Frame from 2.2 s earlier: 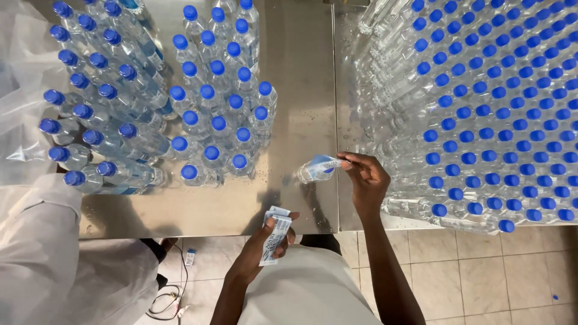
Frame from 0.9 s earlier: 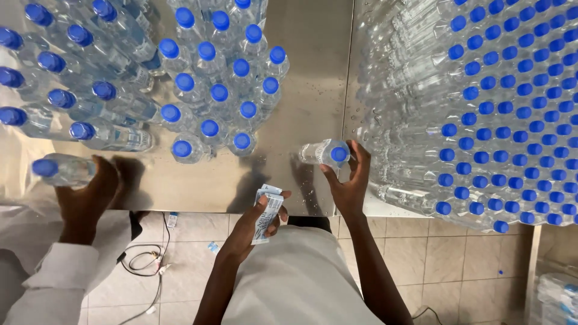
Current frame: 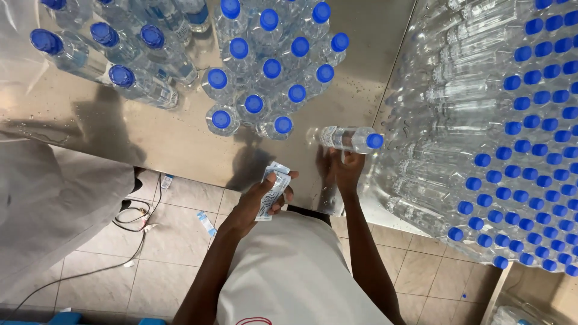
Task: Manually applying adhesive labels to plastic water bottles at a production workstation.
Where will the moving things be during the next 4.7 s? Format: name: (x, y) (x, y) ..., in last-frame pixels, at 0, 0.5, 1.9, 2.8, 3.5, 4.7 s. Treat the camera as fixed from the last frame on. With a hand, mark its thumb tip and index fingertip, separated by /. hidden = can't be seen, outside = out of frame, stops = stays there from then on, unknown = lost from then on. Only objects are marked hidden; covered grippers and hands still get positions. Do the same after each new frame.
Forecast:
stack of blue and white labels: (273, 190) (277, 186) (288, 186) (299, 202) (291, 200) (286, 190)
clear bottle with blue cap: (349, 139) (324, 67) (328, 52) stops
clear bottle with blue cap: hidden hidden (381, 127) (351, 170) (351, 170) (347, 161)
blue and white sleeve label: (337, 137) (317, 74) hidden hidden hidden hidden
blue and white sleeve label: hidden hidden hidden hidden (387, 158) (341, 160)
left hand: (271, 171)/(292, 175) (278, 164)/(299, 168) (291, 168)/(311, 173) (311, 180)/(319, 189) (297, 182)/(316, 188) (292, 171)/(311, 177)
right hand: (330, 148)/(350, 133) (313, 82)/(319, 72) (378, 140)/(417, 106) (306, 199)/(320, 180) (392, 166)/(399, 158) (341, 169)/(374, 144)

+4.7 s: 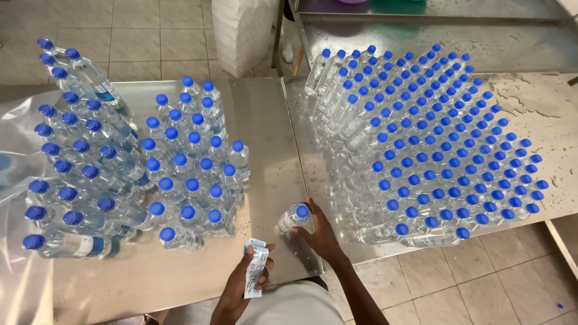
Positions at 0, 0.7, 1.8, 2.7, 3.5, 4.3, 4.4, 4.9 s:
stack of blue and white labels: (256, 267) (251, 270) (242, 270) (237, 281) (229, 269) (91, 294) outside outside
clear bottle with blue cap: (294, 219) (297, 219) (249, 177) stops
clear bottle with blue cap: hidden hidden hidden (324, 148) (297, 230) stops
blue and white sleeve label: (292, 221) (292, 222) (250, 183) stops
left hand: (251, 248)/(274, 247) (245, 250)/(268, 248) (234, 251)/(258, 246) (224, 262)/(250, 253) (212, 259)/(246, 235) (74, 308)/(116, 262) outside outside
right hand: (293, 227)/(309, 197) (290, 232)/(297, 220) (278, 171)/(284, 147) (320, 153)/(330, 136) (301, 238)/(302, 214) stops

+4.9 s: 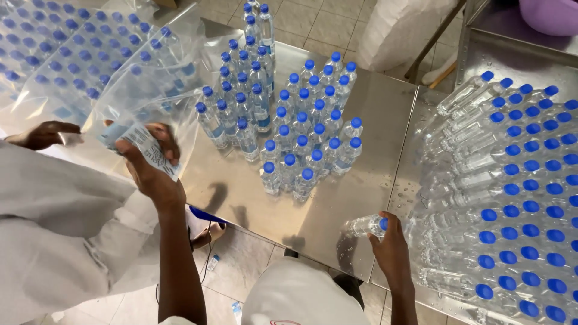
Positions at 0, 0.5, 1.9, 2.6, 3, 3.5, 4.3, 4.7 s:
stack of blue and white labels: (142, 146) (224, 172) (342, 232) (355, 270) (352, 261) (324, 245) stops
clear bottle with blue cap: (367, 226) (369, 217) (384, 216) (381, 215) (381, 215) (381, 215) (383, 214) (378, 219)
blue and white sleeve label: hidden hidden hidden hidden (381, 252) (400, 209) (381, 215) (370, 220)
left hand: (124, 148)/(114, 121) (201, 168)/(236, 157) (338, 215)/(357, 213) (372, 254)/(374, 272) (360, 243)/(368, 260) (328, 226)/(346, 234) (331, 221)/(346, 230) (325, 222)/(340, 230)
right hand: (369, 235)/(381, 214) (373, 225)/(383, 203) (371, 228)/(394, 196) (378, 263)/(386, 259) (396, 247)/(404, 243) (416, 218)/(416, 208) (377, 223)/(407, 211) (364, 226)/(381, 220)

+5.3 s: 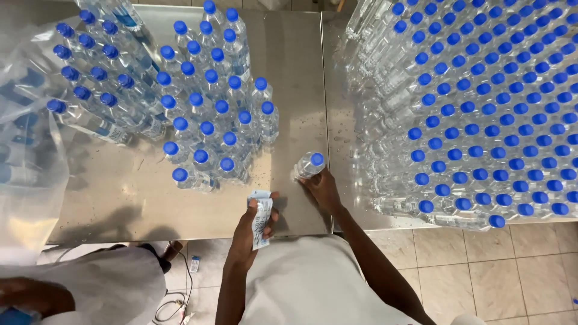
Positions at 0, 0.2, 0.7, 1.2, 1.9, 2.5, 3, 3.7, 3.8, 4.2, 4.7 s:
stack of blue and white labels: (261, 218) (256, 219) (270, 219) (275, 222) (295, 222) (288, 218) (285, 217) (276, 218) (275, 218) (273, 219) (263, 217)
clear bottle with blue cap: (308, 167) (280, 153) (260, 157) stops
clear bottle with blue cap: hidden hidden hidden (350, 158) (318, 175) (318, 175) (319, 175) (318, 176) (318, 176) (318, 176) (286, 144)
blue and white sleeve label: (303, 171) (279, 158) hidden hidden hidden hidden hidden hidden hidden hidden hidden
blue and white sleeve label: hidden hidden hidden hidden hidden (331, 171) (320, 175) (312, 178) (312, 179) (313, 178) (284, 150)
left hand: (253, 201)/(277, 196) (248, 200)/(274, 195) (264, 199)/(286, 198) (270, 201)/(293, 201) (294, 200)/(315, 208) (283, 197)/(308, 202) (279, 197)/(303, 199) (267, 199)/(291, 199) (266, 199)/(291, 200) (263, 199)/(287, 198) (252, 199)/(275, 196)
right hand: (298, 181)/(311, 163) (271, 167)/(280, 145) (389, 144)/(405, 135) (356, 167)/(358, 146) (300, 215)/(305, 201) (344, 165)/(348, 157) (322, 187)/(336, 171) (311, 190)/(325, 173) (308, 189)/(322, 174) (306, 187)/(320, 175) (274, 161)/(288, 142)

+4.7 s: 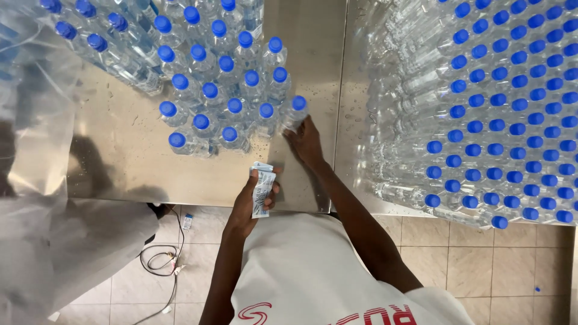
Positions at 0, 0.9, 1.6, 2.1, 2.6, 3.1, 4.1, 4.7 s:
stack of blue and white labels: (263, 190) (284, 186) (290, 199) (289, 200) (283, 196) (280, 193) (265, 195) (267, 196)
clear bottle with blue cap: hidden (388, 145) (321, 154) (321, 154) (321, 154) (322, 154) (285, 123) (284, 109)
blue and white sleeve label: hidden hidden hidden (324, 180) (328, 154) (322, 154) (283, 128) hidden
left hand: (254, 170)/(278, 169) (281, 164)/(304, 168) (292, 179)/(310, 177) (286, 181)/(309, 195) (278, 177)/(301, 184) (274, 174)/(298, 178) (253, 176)/(281, 172) (261, 175)/(286, 174)
right hand: (279, 130)/(296, 111) (382, 157)/(386, 134) (293, 196)/(301, 179) (328, 175)/(327, 166) (340, 159)/(346, 145) (323, 166)/(345, 145) (278, 137)/(291, 118) (351, 158)/(368, 135)

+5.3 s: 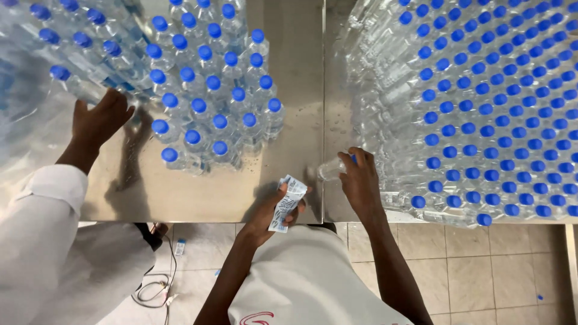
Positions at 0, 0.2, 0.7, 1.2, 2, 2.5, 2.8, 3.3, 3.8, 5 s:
stack of blue and white labels: (287, 203) (287, 204) (290, 211) (277, 203) (267, 206) (262, 208) (252, 212) (257, 209) (281, 200) (275, 207)
clear bottle with blue cap: (335, 168) (307, 164) (306, 166) (306, 166) (309, 167) (306, 162) (289, 150) (270, 142) stops
clear bottle with blue cap: hidden hidden hidden hidden hidden hidden hidden hidden (360, 190) (314, 163)
blue and white sleeve label: hidden hidden hidden (320, 163) (305, 168) (300, 165) (286, 154) hidden hidden hidden
left hand: (284, 184)/(304, 195) (283, 186)/(304, 198) (294, 191)/(309, 206) (275, 183)/(297, 189) (263, 188)/(285, 189) (255, 191)/(279, 189) (243, 195)/(268, 190) (252, 190)/(274, 190) (278, 182)/(301, 184) (273, 187)/(297, 191)
right hand: (343, 176)/(340, 157) (316, 173)/(307, 156) (306, 193)/(311, 185) (330, 160)/(334, 154) (301, 178)/(320, 158) (298, 175)/(311, 160) (282, 162)/(299, 139) (341, 180)/(351, 160) (357, 201)/(364, 178) (347, 159)/(351, 153)

